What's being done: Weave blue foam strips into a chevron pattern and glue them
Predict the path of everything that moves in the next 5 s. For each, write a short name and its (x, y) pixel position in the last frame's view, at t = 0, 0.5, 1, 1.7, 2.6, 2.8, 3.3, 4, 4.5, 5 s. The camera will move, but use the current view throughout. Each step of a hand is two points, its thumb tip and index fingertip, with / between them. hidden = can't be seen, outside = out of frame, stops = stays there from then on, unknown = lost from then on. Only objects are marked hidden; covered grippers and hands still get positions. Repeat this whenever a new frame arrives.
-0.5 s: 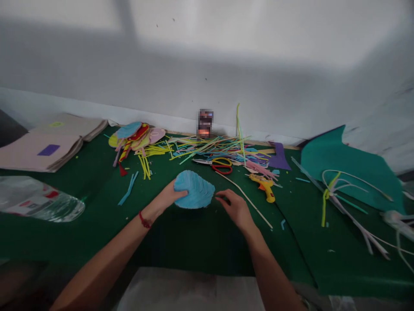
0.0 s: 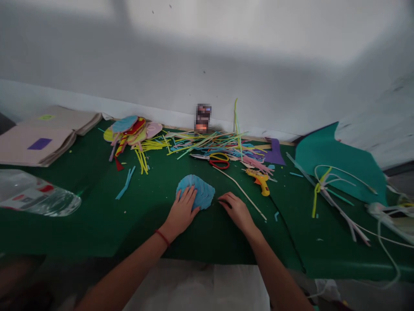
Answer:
blue woven leaf-shaped fan with thin stem: (195, 193) (197, 192) (196, 192) (196, 192) (195, 191) (195, 191) (195, 191) (207, 173) (204, 140) (206, 122)
left hand: (200, 206)/(199, 190) (200, 206)/(199, 190) (201, 206)/(200, 190) (200, 205)/(201, 190) (200, 207)/(200, 190) (200, 207)/(200, 190) (201, 208)/(200, 191) (189, 183)/(189, 174) (197, 142)/(199, 138) (201, 132)/(201, 129)
right hand: (221, 200)/(218, 200) (220, 200)/(218, 203) (220, 200)/(218, 204) (219, 199)/(218, 204) (218, 199)/(218, 203) (218, 199)/(218, 203) (218, 199)/(217, 201) (228, 188)/(225, 190) (215, 169)/(216, 171) (205, 158)/(204, 159)

